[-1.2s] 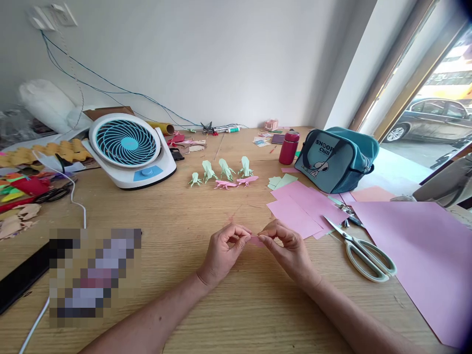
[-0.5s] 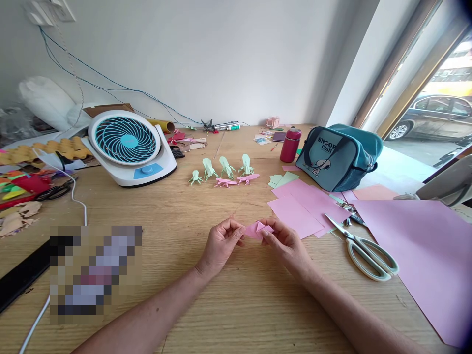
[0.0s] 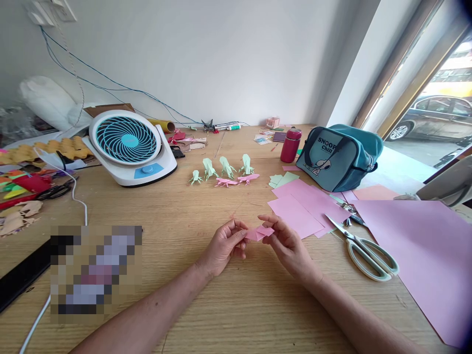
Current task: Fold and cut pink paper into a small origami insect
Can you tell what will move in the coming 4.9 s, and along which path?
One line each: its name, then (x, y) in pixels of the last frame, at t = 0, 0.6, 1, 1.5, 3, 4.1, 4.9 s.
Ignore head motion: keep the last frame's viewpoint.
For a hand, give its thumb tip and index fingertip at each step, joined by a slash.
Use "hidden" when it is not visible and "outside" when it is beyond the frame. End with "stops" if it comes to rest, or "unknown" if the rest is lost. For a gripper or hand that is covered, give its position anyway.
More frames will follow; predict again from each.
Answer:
small folded pink origami paper: (257, 233) (260, 230) (258, 235) (256, 236) (257, 247) (256, 249) (252, 252)
left hand: (251, 231)/(247, 231) (252, 234)/(253, 230) (253, 241)/(256, 243) (251, 241)/(257, 235) (253, 234)/(260, 235) (258, 242)/(262, 238) (254, 231)/(263, 250)
right hand: (267, 231)/(260, 219) (262, 229)/(263, 240) (261, 229)/(263, 245) (260, 232)/(259, 228) (260, 234)/(257, 228) (260, 238)/(265, 243) (262, 243)/(252, 244)

